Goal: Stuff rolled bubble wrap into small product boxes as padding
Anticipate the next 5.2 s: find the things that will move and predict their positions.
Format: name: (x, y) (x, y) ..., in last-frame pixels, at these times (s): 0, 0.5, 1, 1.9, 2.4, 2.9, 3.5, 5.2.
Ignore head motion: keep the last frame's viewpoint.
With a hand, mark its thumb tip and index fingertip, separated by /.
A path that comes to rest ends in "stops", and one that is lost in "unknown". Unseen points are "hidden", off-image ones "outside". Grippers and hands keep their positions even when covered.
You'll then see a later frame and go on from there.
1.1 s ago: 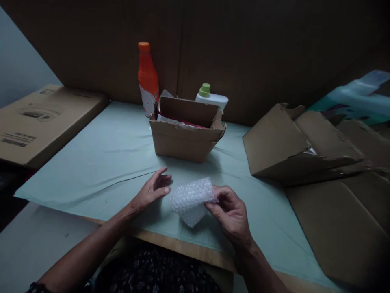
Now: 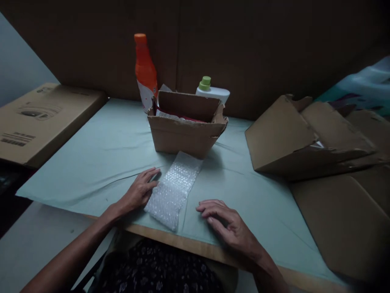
cardboard box with red and white packet: (185, 125) (185, 125) (185, 125) (185, 125) (185, 125) (185, 125) (188, 128) (138, 139)
bubble wrap strip: (174, 190) (171, 197) (175, 192) (173, 193) (174, 190) (177, 216) (269, 157) hidden
left hand: (153, 188)/(162, 186) (150, 200)/(161, 187) (158, 201)/(161, 185) (158, 213)/(166, 203) (155, 198)/(152, 180) (174, 216)/(177, 188) (161, 141)/(166, 139) (121, 161)/(116, 154)
right hand: (208, 216)/(201, 220) (176, 212)/(175, 214) (173, 227)/(172, 208) (178, 211)/(171, 207) (178, 203)/(173, 193) (181, 214)/(186, 218) (271, 163)/(270, 150) (164, 146)/(162, 132)

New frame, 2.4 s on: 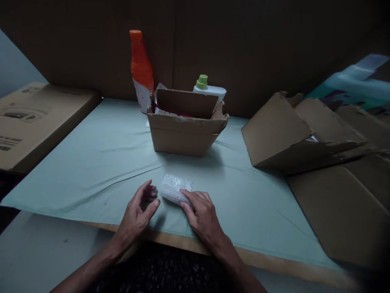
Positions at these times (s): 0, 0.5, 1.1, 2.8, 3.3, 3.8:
cardboard box with red and white packet: (185, 125) (185, 125) (188, 125) (136, 138) (90, 117) (89, 92)
bubble wrap strip: (177, 190) (181, 216) (275, 152) hidden hidden hidden
left hand: (158, 198)/(153, 180) (179, 216)/(179, 187) (161, 139)/(167, 137) (120, 162)/(113, 154) unknown
right hand: (181, 202)/(175, 193) (186, 213)/(190, 218) (279, 155)/(277, 143) (165, 144)/(162, 130) (119, 140)/(121, 123) (111, 118)/(113, 107)

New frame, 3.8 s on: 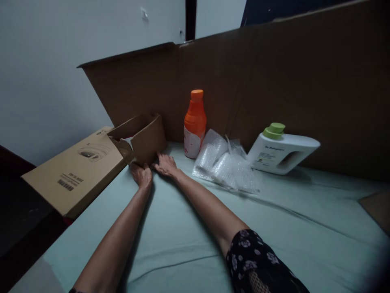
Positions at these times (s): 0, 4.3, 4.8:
cardboard box with red and white packet: (140, 140) (116, 131) (116, 131)
cardboard box with white carton: hidden (321, 257) (327, 265)
left hand: (150, 160)/(143, 157) (229, 254)/(233, 228) (222, 164)/(217, 160)
right hand: (153, 164)/(157, 152) outside unknown

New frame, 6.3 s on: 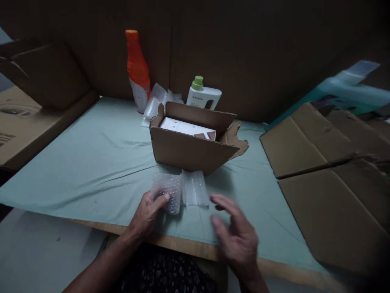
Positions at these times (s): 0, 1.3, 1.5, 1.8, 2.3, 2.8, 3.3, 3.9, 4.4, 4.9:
cardboard box with white carton: (193, 140) (197, 133) stops
bubble wrap strip: (179, 191) (184, 198) (184, 198) (178, 208) (180, 256) (178, 211) (177, 205) (177, 203) (177, 204) (168, 200)
left hand: (170, 192)/(174, 191) (167, 149)/(165, 136) (158, 163)/(157, 147) (131, 187)/(134, 186) (184, 172)/(190, 166) (166, 234)/(169, 204) (166, 233)/(170, 207) (163, 223)/(173, 211) (166, 215)/(175, 203) (158, 205)/(152, 183)
right hand: (212, 210)/(211, 193) (210, 156)/(212, 154) (220, 165)/(219, 158) (220, 206)/(220, 209) outside (209, 242)/(192, 219) (187, 238)/(176, 234) (185, 226)/(180, 218) (184, 218)/(180, 208) (182, 207)/(174, 201)

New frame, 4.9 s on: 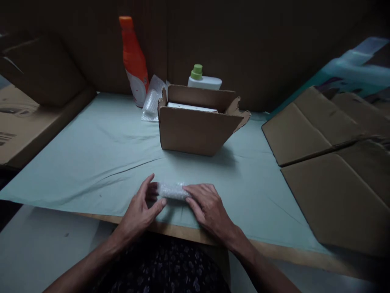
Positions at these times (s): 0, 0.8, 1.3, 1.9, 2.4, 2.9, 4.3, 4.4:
cardboard box with white carton: (199, 121) (201, 120) (203, 118) (200, 119) (213, 127) (142, 138) outside outside
bubble wrap strip: (172, 191) (254, 150) (229, 112) (226, 111) (234, 113) (171, 122) hidden hidden
left hand: (163, 196)/(156, 175) (168, 120)/(175, 103) (167, 119)/(175, 111) (165, 126)/(167, 99) (185, 140)/(181, 120) (123, 174)/(116, 158) (10, 128)/outside unknown
right hand: (187, 197)/(179, 191) (261, 153)/(256, 148) (232, 105)/(233, 109) (245, 101)/(239, 102) (230, 140)/(232, 141) (175, 149)/(174, 143) (116, 145)/(111, 133) (128, 146)/(123, 135)

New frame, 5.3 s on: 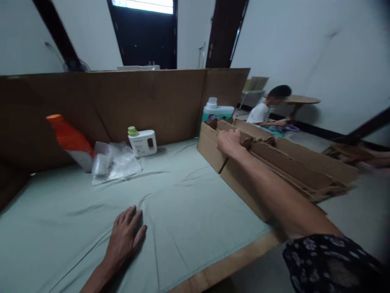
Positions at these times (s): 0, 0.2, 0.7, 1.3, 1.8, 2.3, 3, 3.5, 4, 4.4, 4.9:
cardboard box with red snack bag: (217, 145) (213, 146) (150, 187) (146, 163) (148, 163) (134, 169) stops
bubble wrap strip: (102, 160) (102, 160) (102, 160) (102, 160) (101, 156) (110, 176) (132, 223) (131, 227) (156, 266) (144, 255) (145, 229)
left hand: (141, 224)/(141, 212) (132, 220)/(128, 206) (126, 228)/(118, 211) (124, 196)/(120, 179) (98, 167)/(95, 163) unknown
right hand: (211, 136)/(213, 135) (198, 142)/(199, 140) (192, 192)/(188, 180) (162, 179)/(167, 176) (163, 180)/(167, 177) (163, 187)/(163, 186) (171, 218)/(170, 216) (160, 206)/(159, 200) outside/(168, 269) (167, 263)/(155, 261) (164, 263)/(149, 253)

